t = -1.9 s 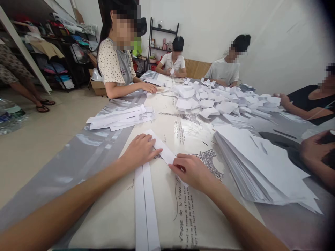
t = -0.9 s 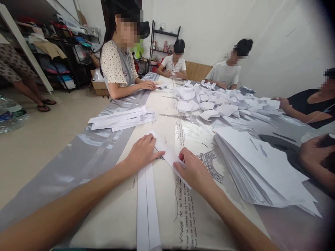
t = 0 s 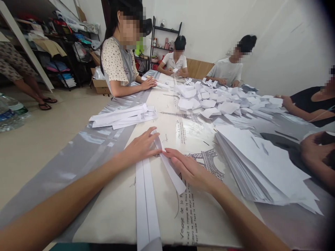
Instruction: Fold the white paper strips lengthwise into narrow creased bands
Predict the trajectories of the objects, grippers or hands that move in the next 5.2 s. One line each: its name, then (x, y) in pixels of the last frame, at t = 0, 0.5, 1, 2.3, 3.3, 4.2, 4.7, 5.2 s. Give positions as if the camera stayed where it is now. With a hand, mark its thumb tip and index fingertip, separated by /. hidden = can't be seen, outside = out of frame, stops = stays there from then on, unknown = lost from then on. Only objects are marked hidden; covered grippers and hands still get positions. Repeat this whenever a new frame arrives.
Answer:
white paper strip: (166, 159) (163, 160) (162, 159) (163, 155) (163, 153) (162, 150) stops
left hand: (162, 149)/(160, 137) (158, 147)/(160, 135) (157, 147)/(161, 130) (171, 169)/(160, 149) (167, 171)/(162, 142) (166, 172)/(162, 141) (165, 173)/(163, 139) (165, 162)/(163, 138)
right hand: (174, 159)/(164, 151) (166, 170)/(161, 149) (164, 175)/(159, 152) (171, 161)/(166, 147) (164, 180)/(160, 150) (167, 186)/(161, 154) (165, 189)/(159, 156) (165, 191)/(159, 156)

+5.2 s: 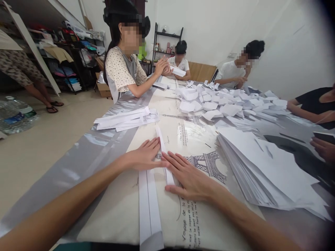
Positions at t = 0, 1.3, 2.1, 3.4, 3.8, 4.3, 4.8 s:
left hand: (167, 163)/(165, 140) (161, 152)/(161, 149) (159, 147)/(161, 147) (169, 156)/(161, 148) (168, 155)/(162, 148) (166, 149)/(160, 148) (166, 149)/(160, 149)
right hand: (166, 192)/(161, 158) (168, 186)/(159, 160) (176, 175)/(167, 156) (178, 167)/(165, 154) (175, 167)/(164, 156) (175, 171)/(165, 158) (178, 194)/(170, 159)

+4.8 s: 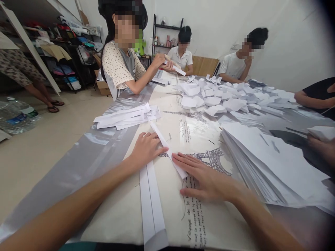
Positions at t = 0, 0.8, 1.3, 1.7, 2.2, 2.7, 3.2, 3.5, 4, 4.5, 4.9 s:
left hand: (168, 147)/(161, 146) (168, 148)/(161, 147) (166, 145)/(160, 149) (171, 151)/(161, 146) (170, 153)/(164, 146) (168, 154)/(166, 144) (167, 154)/(166, 142) (167, 155)/(166, 141) (166, 148)/(167, 138) (168, 154)/(168, 143) (164, 149)/(164, 138)
right hand: (181, 193)/(173, 157) (195, 204)/(181, 169) (185, 195)/(177, 172) (183, 196)/(177, 177) (177, 162)/(173, 162) (172, 166)/(164, 151) stops

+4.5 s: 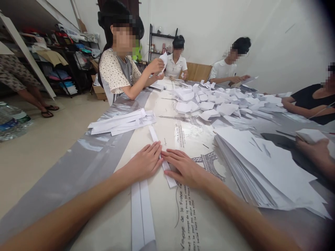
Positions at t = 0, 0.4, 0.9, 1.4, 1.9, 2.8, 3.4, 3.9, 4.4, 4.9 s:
left hand: (163, 160)/(163, 148) (159, 154)/(160, 143) (158, 147)/(159, 139) (158, 145)/(157, 135) (157, 142)/(156, 134) (161, 149)/(157, 141) (162, 150)/(157, 142) (161, 151)/(157, 141) (163, 149)/(155, 142) (164, 150)/(156, 143)
right hand: (165, 173)/(159, 158) (165, 172)/(158, 155) (165, 173)/(158, 155) (165, 172)/(158, 155) (165, 173)/(159, 157) (167, 169)/(161, 162) (166, 166)/(160, 163) (167, 165)/(161, 167) (170, 166)/(162, 168) (167, 181)/(166, 175)

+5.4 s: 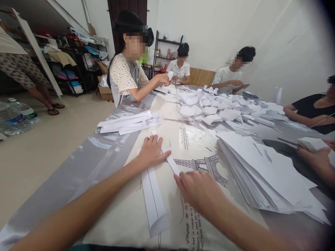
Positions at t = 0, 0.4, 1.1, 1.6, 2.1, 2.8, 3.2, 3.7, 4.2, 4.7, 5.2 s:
white paper strip: (167, 154) (167, 151) (173, 156) (174, 157) (173, 154) (174, 144) (170, 144) (174, 152) (171, 147) (170, 150) (161, 138)
left hand: (169, 150)/(162, 145) (161, 146)/(163, 147) (173, 155)/(170, 159) (172, 157)/(169, 161) (166, 149)/(163, 153) (153, 130)/(150, 133) (148, 128)/(143, 131) (154, 128)/(149, 133) (175, 143)/(173, 149) (157, 129)/(149, 136) (158, 130)/(151, 139)
right hand: (177, 177)/(183, 189) (174, 158)/(179, 160) (177, 157)/(176, 161) (176, 158)/(175, 164) (184, 155)/(183, 160) (194, 149)/(194, 155) (189, 152)/(190, 158) (181, 157)/(180, 166) (174, 151)/(170, 158) (173, 150)/(171, 160) (166, 145)/(168, 152)

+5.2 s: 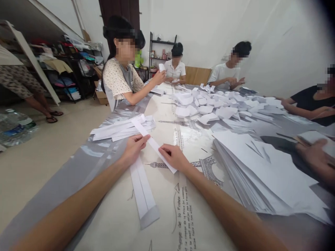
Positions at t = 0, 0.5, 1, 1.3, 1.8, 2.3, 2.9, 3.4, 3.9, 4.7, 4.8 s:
white paper strip: (154, 144) (153, 143) (168, 148) (168, 148) (167, 148) (167, 146) (170, 149) (168, 153) (165, 154) (185, 146) (193, 133)
white paper sleeve with center seam: (141, 184) (141, 184) (141, 184) (141, 184) (150, 162) (156, 157) (160, 153) (158, 150) stops
left hand: (151, 136)/(145, 145) (152, 135)/(142, 146) (151, 134)/(152, 147) (158, 132)/(159, 145) (151, 152)/(153, 152) (156, 151)/(163, 147) (158, 153)/(163, 142) (158, 153)/(165, 147) (155, 151)/(159, 153) (161, 156)/(167, 145) (161, 154)/(166, 142)
right hand: (160, 150)/(162, 158) (160, 151)/(160, 156) (172, 148)/(170, 153) (173, 150)/(168, 145) (173, 154)/(169, 150) (173, 152)/(167, 145) (176, 156)/(170, 150) (172, 155)/(170, 155) (173, 152)/(168, 147) (186, 147)/(182, 148) (194, 143)/(189, 143)

